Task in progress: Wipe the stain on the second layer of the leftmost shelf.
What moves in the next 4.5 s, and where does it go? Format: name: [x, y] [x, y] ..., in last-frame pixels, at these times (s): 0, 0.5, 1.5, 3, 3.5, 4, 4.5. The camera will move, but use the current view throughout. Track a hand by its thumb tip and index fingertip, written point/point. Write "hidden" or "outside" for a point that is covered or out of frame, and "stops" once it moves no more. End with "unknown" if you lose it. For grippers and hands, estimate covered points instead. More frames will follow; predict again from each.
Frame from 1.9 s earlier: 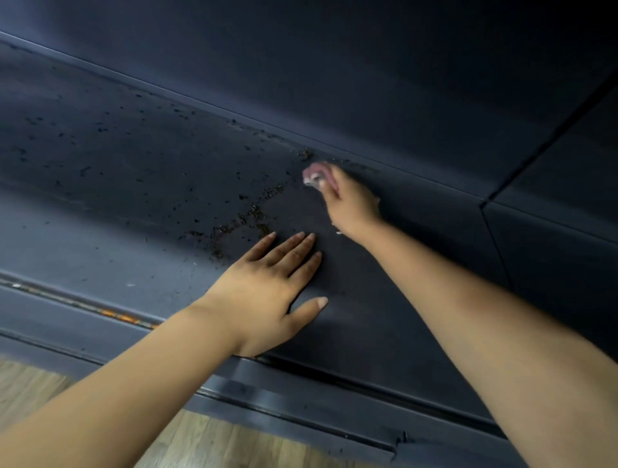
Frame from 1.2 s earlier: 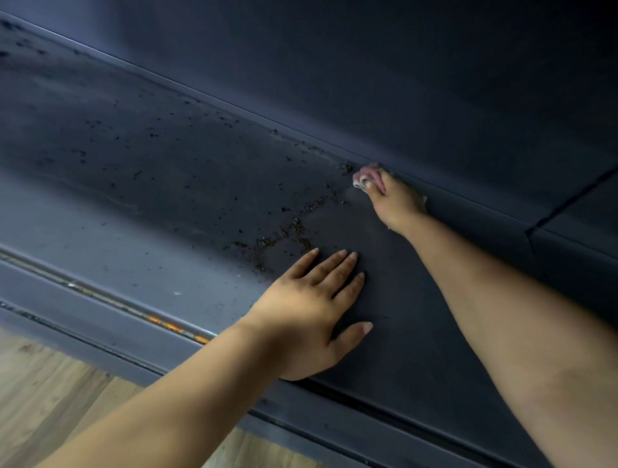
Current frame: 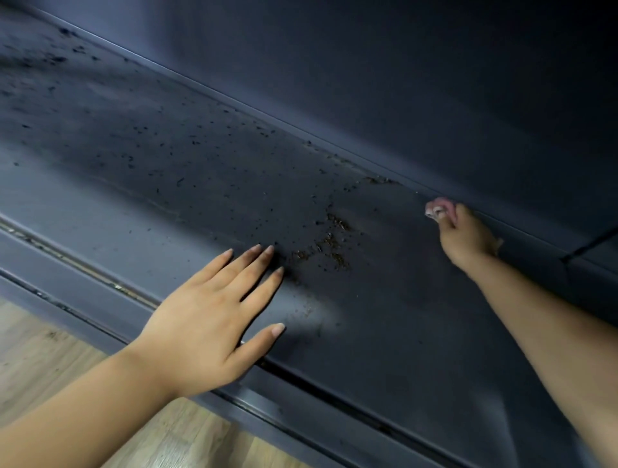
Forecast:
pink cleaning cloth: [441, 210] [313, 202] [293, 200] [330, 257] [387, 300] [269, 220] [264, 203]
left hand: [280, 317]/[267, 270] [280, 316]/[267, 271] [278, 311]/[263, 262] [202, 278]/[234, 216] [155, 256]/[157, 231] [154, 247]/[160, 226] [150, 247]/[164, 226]
right hand: [442, 210]/[445, 215] [313, 208]/[310, 185] [293, 205]/[293, 191] [327, 257]/[334, 257] [389, 300]/[382, 298] [267, 223]/[276, 229] [257, 197]/[272, 203]

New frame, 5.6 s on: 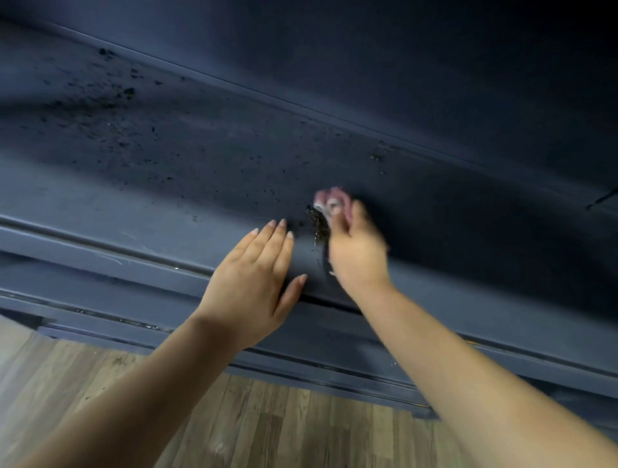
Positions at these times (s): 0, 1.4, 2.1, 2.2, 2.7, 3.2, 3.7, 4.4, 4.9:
pink cleaning cloth: [334, 204] [310, 183] [430, 166] [417, 159] [376, 143] [382, 143] [341, 130] [289, 194] [324, 174]
left hand: [296, 269]/[275, 238] [270, 255]/[252, 220] [374, 257]/[351, 233] [375, 259]/[352, 234] [373, 266]/[353, 233] [374, 262]/[352, 235] [375, 260]/[352, 239] [380, 283]/[359, 263] [205, 226]/[190, 203]
right hand: [340, 207]/[340, 209] [316, 184]/[312, 176] [430, 160]/[429, 172] [417, 154]/[418, 162] [374, 138]/[371, 143] [383, 142]/[379, 146] [338, 121]/[333, 128] [289, 201]/[275, 185] [313, 180]/[319, 158]

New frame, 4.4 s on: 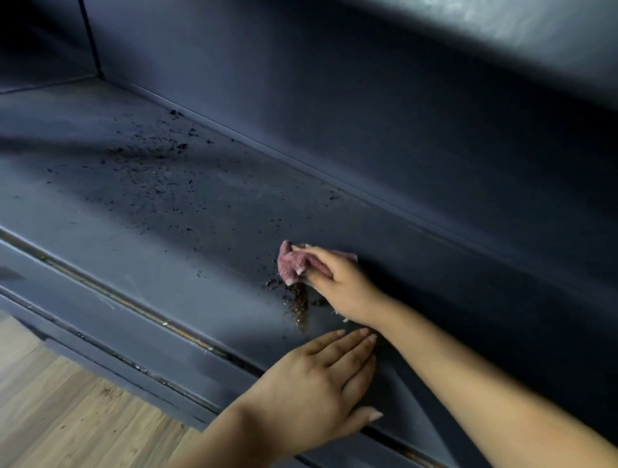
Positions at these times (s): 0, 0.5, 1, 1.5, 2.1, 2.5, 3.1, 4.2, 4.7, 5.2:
pink cleaning cloth: [299, 262] [340, 248] [345, 272] [279, 258] [282, 286] [351, 313] [194, 221] [329, 213] [201, 209] [340, 194]
left hand: [377, 390]/[361, 354] [205, 285]/[201, 256] [204, 289]/[204, 257] [204, 290]/[202, 258] [204, 290]/[202, 259] [200, 296]/[205, 259] [149, 262]/[151, 231] [149, 256]/[156, 225] stops
right hand: [298, 270]/[288, 251] [327, 252]/[338, 230] [335, 275]/[337, 253] [275, 267]/[271, 245] [282, 303]/[260, 276] [347, 318]/[340, 301] [186, 226]/[208, 213] [320, 202]/[327, 209] [192, 218]/[191, 194] [338, 196]/[339, 193]

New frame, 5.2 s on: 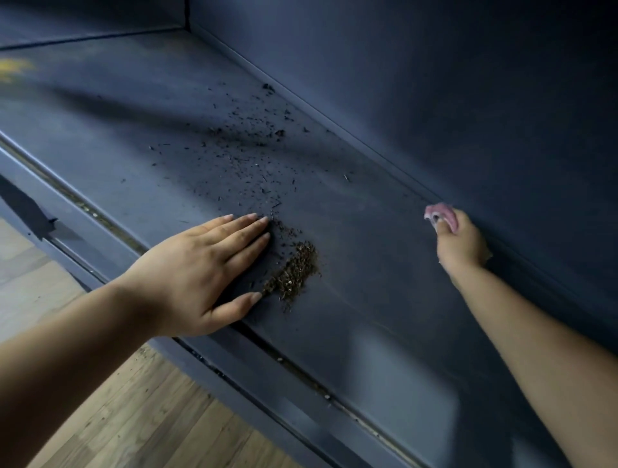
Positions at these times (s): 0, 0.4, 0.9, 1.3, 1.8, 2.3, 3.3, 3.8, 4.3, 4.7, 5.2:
pink cleaning cloth: [441, 216] [344, 193] [413, 190] [382, 153] [305, 163] [361, 177] [305, 241] [343, 268] [325, 262] [196, 169] [258, 186]
left hand: [266, 278]/[258, 228] [266, 279]/[260, 229] [267, 279]/[261, 230] [264, 281]/[261, 231] [262, 281]/[260, 233] [259, 287]/[260, 232] [183, 218]/[195, 198] [183, 221]/[197, 196] [181, 233]/[199, 197] [89, 157]/[108, 132] [86, 155]/[103, 132]
right hand: [441, 219]/[438, 213] [339, 202]/[336, 183] [414, 192]/[410, 194] [383, 156]/[377, 149] [303, 172]/[297, 155] [356, 176]/[354, 169] [296, 248]/[307, 233] [337, 252]/[365, 244] [314, 258]/[345, 236] [175, 167]/[207, 177] [239, 177]/[272, 185]

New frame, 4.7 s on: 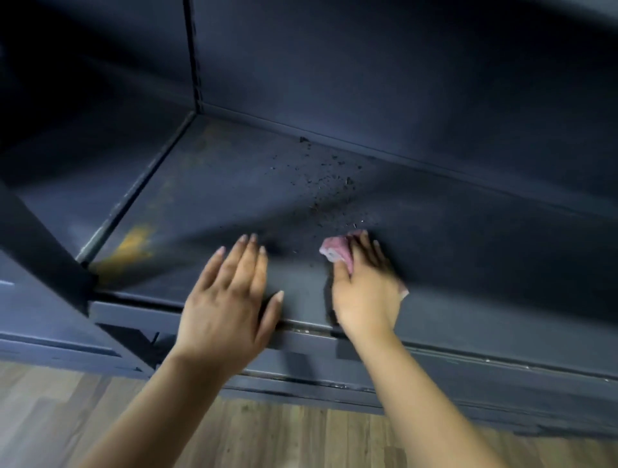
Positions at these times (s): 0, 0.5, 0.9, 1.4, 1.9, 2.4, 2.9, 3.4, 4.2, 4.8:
pink cleaning cloth: [340, 251] [402, 244] [317, 229] [414, 214] [343, 187] [370, 183] [374, 163] [286, 217] [327, 154] [282, 173]
left hand: [274, 287]/[247, 254] [260, 285]/[233, 254] [261, 276]/[233, 252] [299, 284]/[279, 245] [339, 298]/[321, 262] [339, 299]/[324, 262] [339, 301]/[324, 265] [339, 299]/[324, 264] [215, 258]/[193, 229] [216, 259]/[194, 230]
right hand: [336, 259]/[339, 251] [397, 246]/[398, 235] [318, 237]/[324, 219] [407, 214]/[409, 208] [340, 193]/[339, 176] [370, 190]/[364, 173] [376, 163]/[372, 168] [286, 226]/[271, 207] [324, 155]/[323, 158] [280, 179]/[272, 160]

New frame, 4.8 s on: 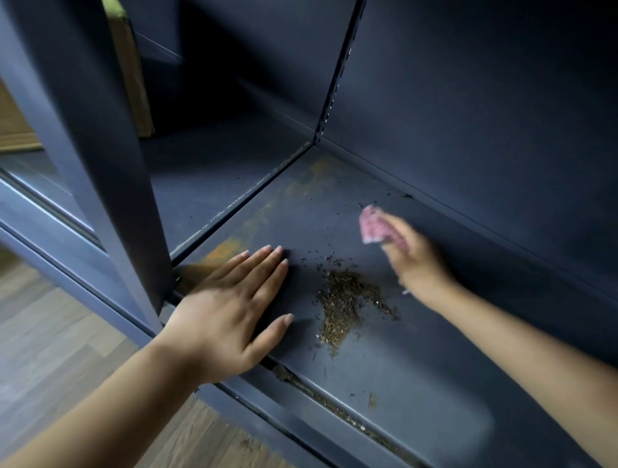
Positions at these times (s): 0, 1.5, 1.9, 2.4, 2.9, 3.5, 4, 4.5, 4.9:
pink cleaning cloth: [380, 227] [348, 192] [339, 183] [305, 198] [286, 175] [379, 180] [336, 253] [270, 195] [298, 282]
left hand: [292, 302]/[276, 260] [286, 310]/[277, 262] [288, 307]/[276, 261] [289, 306]/[277, 264] [288, 303]/[275, 263] [287, 311]/[279, 266] [287, 304]/[278, 264] [230, 322]/[219, 279] [231, 323]/[220, 278]
right hand: [376, 233]/[373, 210] [346, 202]/[335, 183] [338, 189]/[327, 171] [308, 209]/[291, 183] [281, 180]/[278, 162] [377, 186]/[368, 172] [334, 268]/[310, 240] [269, 204]/[254, 174] [306, 297]/[261, 273]

